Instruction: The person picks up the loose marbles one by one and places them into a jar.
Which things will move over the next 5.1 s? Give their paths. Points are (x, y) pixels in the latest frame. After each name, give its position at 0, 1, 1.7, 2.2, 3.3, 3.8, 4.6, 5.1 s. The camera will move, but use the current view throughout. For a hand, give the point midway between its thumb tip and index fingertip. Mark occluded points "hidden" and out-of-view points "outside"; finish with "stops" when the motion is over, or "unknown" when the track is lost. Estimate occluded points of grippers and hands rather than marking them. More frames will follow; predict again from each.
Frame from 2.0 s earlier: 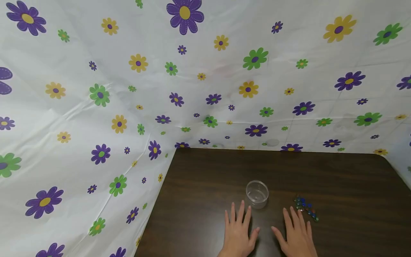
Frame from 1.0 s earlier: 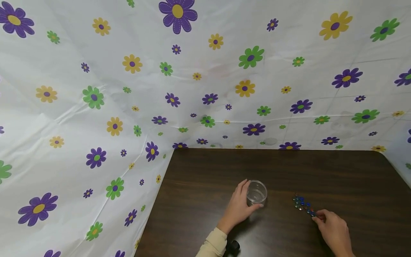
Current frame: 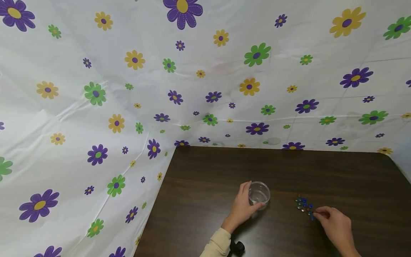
green glass marble: (314, 213) (275, 192) (264, 192) (262, 192) (261, 193) (260, 193) hidden hidden
right hand: (320, 216) (280, 192) (267, 192) (267, 194) (266, 194) (265, 194) (284, 198) (308, 204)

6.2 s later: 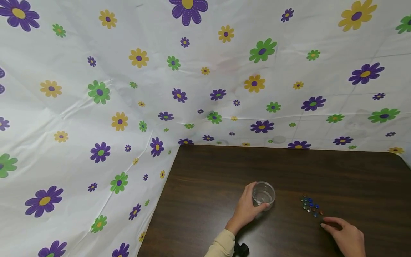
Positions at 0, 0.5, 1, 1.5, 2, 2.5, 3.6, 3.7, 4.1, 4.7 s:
blue glass marble: (322, 223) (320, 222) (320, 222) (320, 218) (311, 208) (292, 195) (272, 191) stops
right hand: (328, 224) (325, 224) (325, 224) (326, 221) (318, 210) (296, 196) (276, 191) stops

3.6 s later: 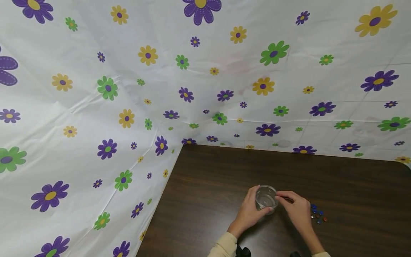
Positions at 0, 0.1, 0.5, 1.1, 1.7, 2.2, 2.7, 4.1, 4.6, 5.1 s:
right hand: (280, 196) (280, 196) (278, 196) (277, 196) (278, 196) (279, 196) (283, 196) (327, 207) (337, 214) (334, 219)

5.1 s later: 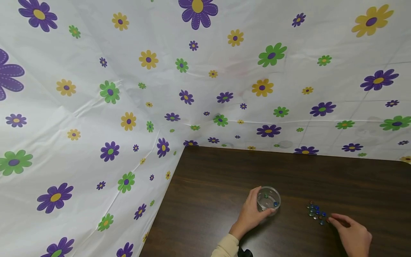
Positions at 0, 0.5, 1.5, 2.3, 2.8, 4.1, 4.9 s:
orange glass marble: (328, 220) (326, 220) (324, 221) (329, 215) (317, 204) (276, 198) (274, 199)
right hand: (337, 220) (334, 221) (331, 223) (337, 217) (325, 207) (281, 199) (279, 199)

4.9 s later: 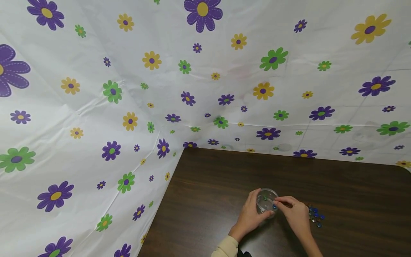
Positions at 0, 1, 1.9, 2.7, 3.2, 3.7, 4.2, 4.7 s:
orange glass marble: (274, 201) (273, 201) (261, 199) stops
right hand: (278, 202) (278, 202) (284, 200) (308, 203) (321, 209) (334, 215) (331, 217) (328, 216)

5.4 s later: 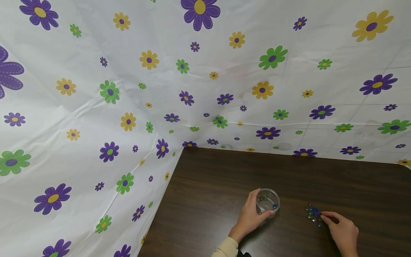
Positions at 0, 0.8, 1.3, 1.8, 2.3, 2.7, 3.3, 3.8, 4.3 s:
blue glass marble: (322, 216) (330, 215) (327, 208) (311, 199) (297, 198) (285, 198) (274, 200) (274, 200) (269, 205)
right hand: (328, 216) (336, 216) (336, 211) (317, 201) (303, 198) (290, 198) (278, 200) stops

